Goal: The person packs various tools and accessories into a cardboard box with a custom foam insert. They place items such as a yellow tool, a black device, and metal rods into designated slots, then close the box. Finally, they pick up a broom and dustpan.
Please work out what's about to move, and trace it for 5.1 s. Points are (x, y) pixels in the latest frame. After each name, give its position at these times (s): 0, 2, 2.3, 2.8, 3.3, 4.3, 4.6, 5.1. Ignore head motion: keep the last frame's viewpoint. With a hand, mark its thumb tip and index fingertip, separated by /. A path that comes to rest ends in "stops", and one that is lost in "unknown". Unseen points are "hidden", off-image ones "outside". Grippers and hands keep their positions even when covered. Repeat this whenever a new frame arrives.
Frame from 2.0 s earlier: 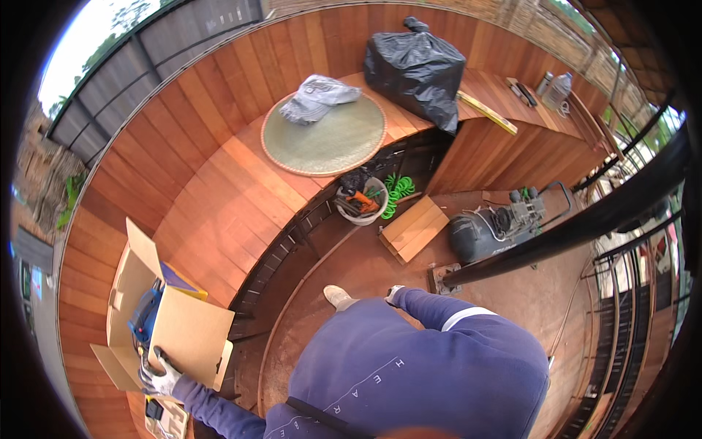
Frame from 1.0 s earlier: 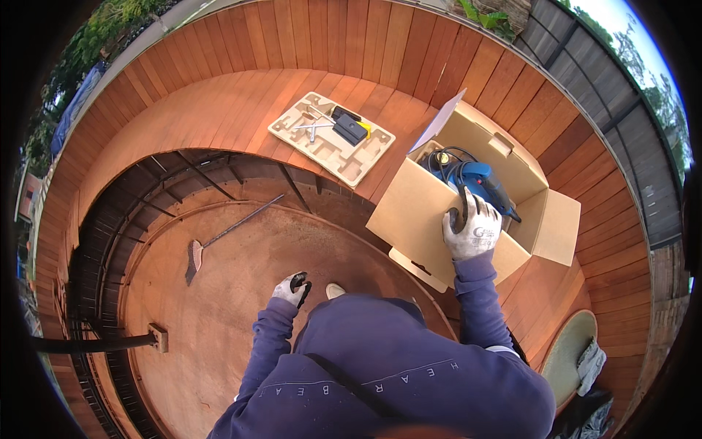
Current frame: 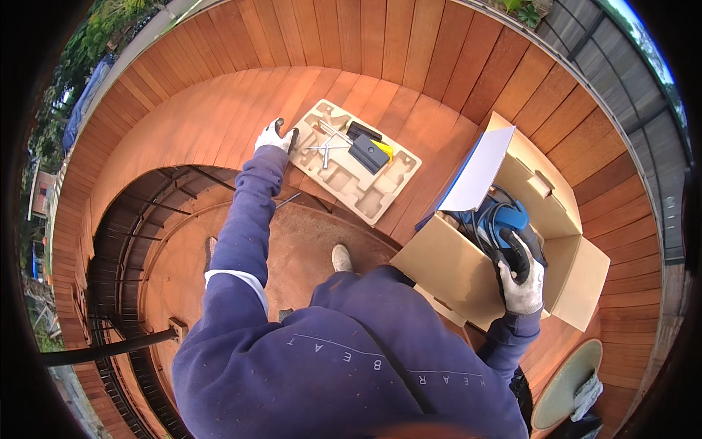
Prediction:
cardboard box: (499, 230) (518, 242) (483, 228) (519, 252) (508, 245) (507, 239) (505, 235) (502, 234)
molded pulp insert tray: (353, 161) (505, 232) (553, 266) (524, 232) (517, 221) (515, 218) stops
black ribbed plastic block: (369, 154) (574, 245) (601, 285) (561, 234) (550, 226) (546, 218) stops
yellow plastic case: (383, 148) (567, 221) (598, 263) (571, 226) (566, 223) stops
black plastic bracket: (362, 132) (553, 191) (594, 245) (551, 205) (538, 198) stops
brass metal guide fence with bent rod: (332, 134) (495, 181) (564, 237) (522, 199) (511, 191) stops
silver T-handle socket wrench: (326, 151) (495, 238) (564, 272) (517, 214) (514, 207) stops
left hand: (294, 130)/(278, 120) (397, 180)/(413, 150) (433, 186)/(431, 165) (435, 187)/(440, 147) (440, 185)/(434, 179) (444, 195)/(455, 172) (452, 207)/(451, 190) (447, 203)/(452, 195)
right hand: (499, 260)/(512, 231) (564, 338)/(585, 292) (584, 355)/(601, 324) (566, 302)/(578, 279) (551, 283)/(570, 269) (529, 254)/(561, 214) (525, 259)/(559, 216) (525, 256)/(557, 219)

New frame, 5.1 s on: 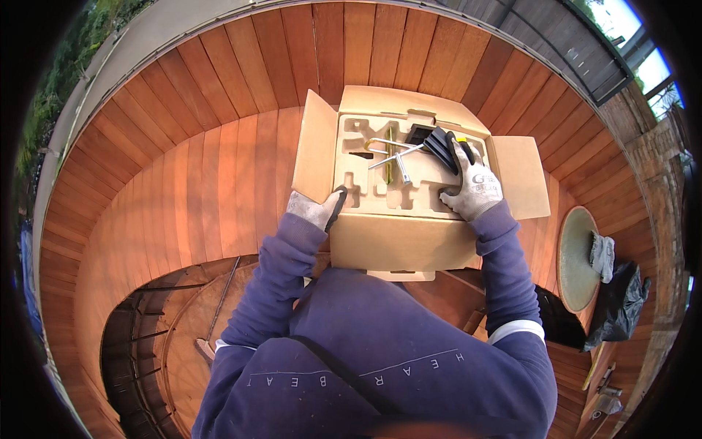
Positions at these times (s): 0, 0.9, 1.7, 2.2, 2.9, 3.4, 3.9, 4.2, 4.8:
cardboard box: (408, 189) (411, 188) (412, 186) (410, 190) (413, 185) (414, 187) (437, 198) stops
molded pulp insert tray: (408, 167) (418, 172) (418, 172) (418, 172) (418, 172) (418, 172) (422, 172) (417, 172) (424, 165)
black ribbed plastic block: (442, 149) (491, 154) (482, 163) (506, 147) (490, 154) (476, 162) (515, 167) (518, 181) (535, 174)
left hand: (340, 196)/(340, 186) (321, 202)/(319, 195) (330, 203)/(336, 194) (327, 201)/(330, 195) (330, 202)/(336, 193) (336, 200)/(335, 183) (431, 187)/(428, 152) (429, 189)/(429, 149) (432, 185)/(431, 143)
right hand: (445, 193)/(453, 141) (501, 167)/(512, 151) (486, 181)/(483, 138) (507, 176)/(518, 126) (489, 179)/(502, 137) (486, 171)/(487, 146) (532, 180)/(530, 157) (537, 197)/(530, 170) (540, 203)/(553, 166)

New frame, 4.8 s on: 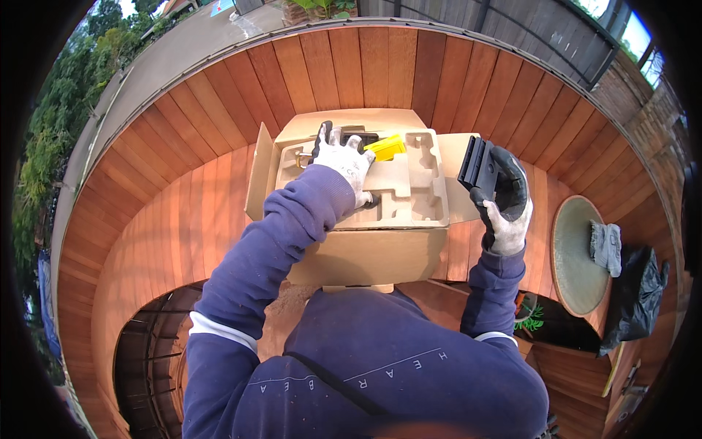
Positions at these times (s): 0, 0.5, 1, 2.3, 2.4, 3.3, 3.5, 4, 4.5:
molded pulp insert tray: (362, 179) (362, 178) (393, 120) (355, 167) (355, 169) (349, 183) (349, 183) (357, 184) (367, 125)
black ribbed plastic block: (478, 166) (491, 166) (478, 203) hidden hidden hidden hidden hidden hidden
yellow plastic case: (385, 147) (383, 145) (394, 77) (384, 131) (387, 132) (376, 161) (376, 154) (456, 125) (456, 140)
black plastic bracket: (362, 138) (361, 139) hidden (362, 121) (361, 123) (359, 154) (360, 147) (444, 101) (469, 116)
brass metal guide fence with bent rod: (304, 157) (303, 160) hidden (303, 143) (305, 145) (321, 168) (324, 170) (317, 147) (313, 167)
silver T-handle socket wrench: hidden hidden hidden hidden hidden (325, 193) (326, 193) (321, 186) (316, 179)
left hand: (367, 198)/(366, 156) (368, 193)/(364, 153) (379, 136)/(363, 89) (368, 177)/(364, 139) (372, 181)/(368, 143) (331, 210)/(315, 181) (340, 199)/(324, 162) (361, 196)/(369, 160) (344, 144)/(332, 95)
right hand: (478, 197)/(499, 151) (486, 201)/(514, 153) (476, 246)/(496, 189) (445, 175)/(447, 141) (437, 176)/(433, 138) (387, 166)/(368, 143) (385, 159)/(371, 134) (464, 133)/(460, 95) (455, 133)/(448, 102)

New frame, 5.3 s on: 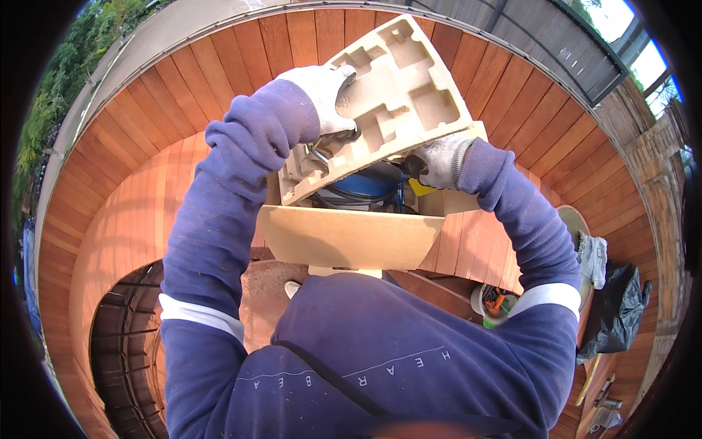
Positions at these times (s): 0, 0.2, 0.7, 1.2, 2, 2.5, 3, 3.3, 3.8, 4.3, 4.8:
molded pulp insert tray: (373, 108) (375, 112) (376, 114) (374, 108) (360, 157) (348, 162) (344, 165) (344, 165) (342, 162) (342, 161) (338, 156)
yellow plastic case: (422, 185) (414, 202) stops
black plastic bracket: (412, 167) (408, 183) (418, 168) (414, 185) hidden hidden hidden hidden hidden hidden hidden
brass metal guide fence with bent rod: (315, 147) (317, 150) (319, 151) (321, 148) (334, 146) (320, 153) (369, 124) (400, 141) (458, 128) (444, 138) (418, 153)
silver T-handle socket wrench: (319, 159) (322, 161) (323, 162) (322, 159) (325, 177) stops
left hand: (351, 130)/(342, 78) (354, 133)/(347, 81) (357, 134)/(350, 84) (355, 127)/(346, 78) (343, 142)/(346, 124) (311, 146)/(311, 141) (304, 117)/(299, 94) (266, 166)/(259, 142) (271, 183)/(277, 150) (286, 193)/(287, 154) (290, 191)/(288, 150)
right hand: (423, 173)/(407, 148) (419, 193)/(408, 177) (434, 190)/(418, 168) (417, 201)/(419, 180) (416, 195)/(410, 151) (391, 174)/(390, 140) (414, 152)/(409, 132) (444, 163)/(435, 145) (478, 161)/(467, 146) (465, 166)/(459, 158) (453, 177)/(450, 161)

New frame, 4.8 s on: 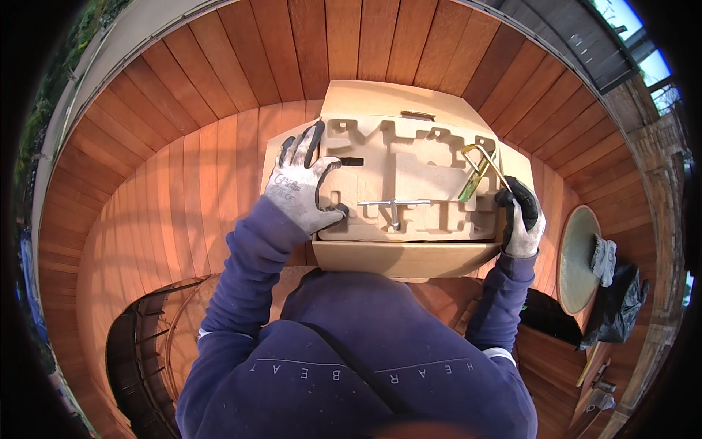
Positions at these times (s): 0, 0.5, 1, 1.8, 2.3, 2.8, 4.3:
molded pulp insert tray: (408, 178) (406, 179) (374, 101) (310, 127) (306, 129) (336, 117) (348, 95)
brass metal guide fence with bent rod: (478, 169) (508, 164) (555, 210) (351, 218) (371, 208) (495, 221) (443, 188)
silver T-handle socket wrench: (394, 207) (394, 207) (362, 108) (310, 143) (307, 145) (349, 150) (337, 127)
left hand: (341, 210)/(336, 161) (344, 211)/(341, 160) (282, 143)/(267, 94) (247, 195)/(218, 145) (248, 200)/(215, 147) (278, 186)/(255, 127) (270, 173)/(235, 122)
right hand: (512, 198)/(509, 181) (527, 207)/(532, 186) (561, 258)/(568, 235) (405, 230)/(385, 213) (421, 219)/(409, 197) (542, 238)/(546, 224) (489, 248)/(474, 232)

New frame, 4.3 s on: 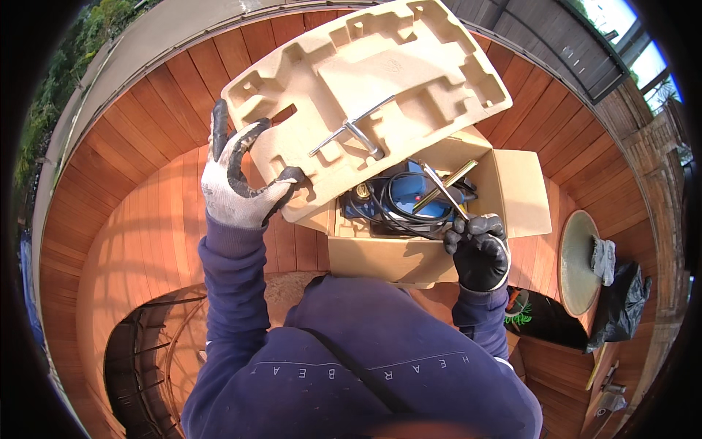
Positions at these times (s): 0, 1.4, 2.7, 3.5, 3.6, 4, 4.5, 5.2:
molded pulp insert tray: (364, 101) (375, 101) (350, 267) (343, 310) (339, 314) (331, 322) stops
brass metal guide fence with bent rod: (443, 187) (403, 258) (439, 292) (322, 363) (316, 357) (305, 370) (286, 360) (295, 368)
silver T-handle socket wrench: (353, 130) (349, 125) (374, 318) (359, 349) (355, 355) (349, 363) (372, 317) (347, 356)
left hand: (290, 173)/(263, 125) (284, 184)/(264, 135) (333, 364)/(278, 357) (346, 362)/(296, 357) (345, 363)/(295, 359) (340, 368)/(289, 366) (339, 366)/(291, 368) (341, 372)/(288, 364)
right hand: (487, 238)/(473, 225) (424, 285)/(409, 259) (468, 274)/(459, 287) (359, 359)/(339, 386) (358, 362)/(332, 384) (354, 380)/(318, 402) (321, 371)/(283, 381) (324, 372)/(296, 383)

